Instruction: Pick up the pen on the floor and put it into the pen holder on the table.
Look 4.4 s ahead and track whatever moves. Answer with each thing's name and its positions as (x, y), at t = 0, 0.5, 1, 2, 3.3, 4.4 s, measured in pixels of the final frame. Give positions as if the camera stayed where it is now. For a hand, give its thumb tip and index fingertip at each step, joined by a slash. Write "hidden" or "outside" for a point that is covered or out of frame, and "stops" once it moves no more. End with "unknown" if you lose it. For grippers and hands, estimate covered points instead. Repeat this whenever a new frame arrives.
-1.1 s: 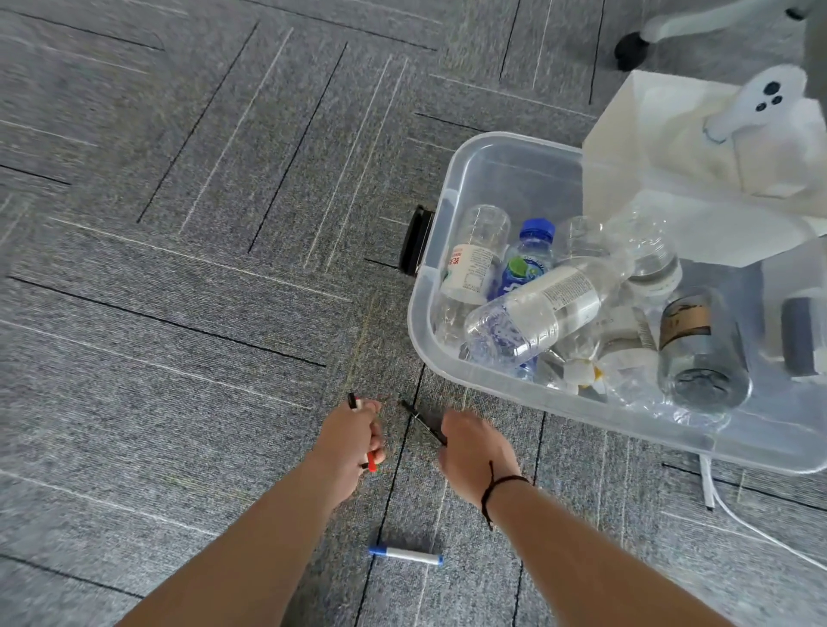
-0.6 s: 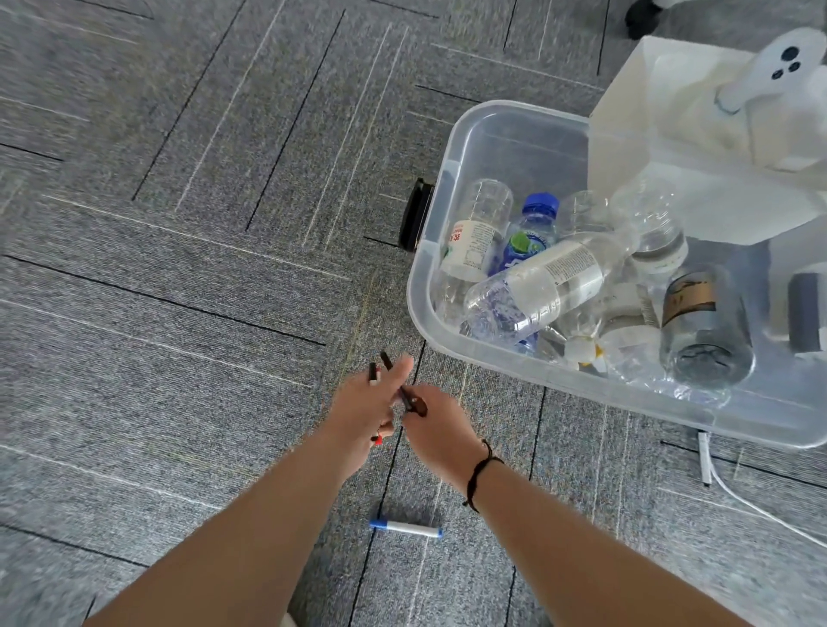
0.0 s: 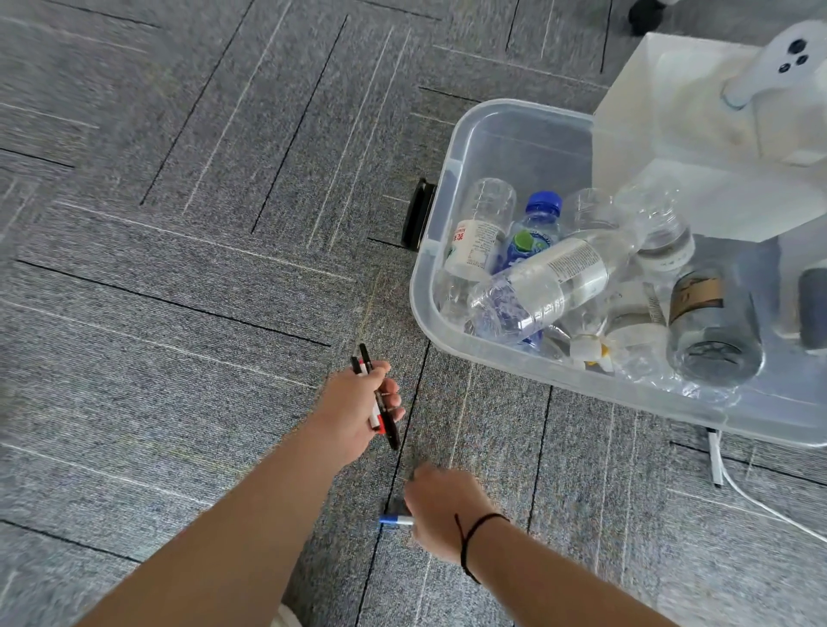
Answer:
white marker with red cap: (368, 397) (403, 407) (473, 420) (480, 474) hidden hidden
black pen: (380, 397) (418, 409) (484, 434) (494, 483) hidden hidden
white marker with blue cap: (408, 521) (427, 388) (499, 423) (509, 464) hidden hidden
white marker with black tip: (715, 458) (715, 458) (670, 459) (545, 464) hidden hidden
left hand: (385, 376)/(396, 372) (423, 385)/(439, 396) (496, 411)/(508, 413) (509, 453)/(518, 463) unknown
right hand: (426, 518)/(421, 504) (424, 391)/(426, 399) (678, 447)/(677, 456) (500, 473)/(504, 470) unknown

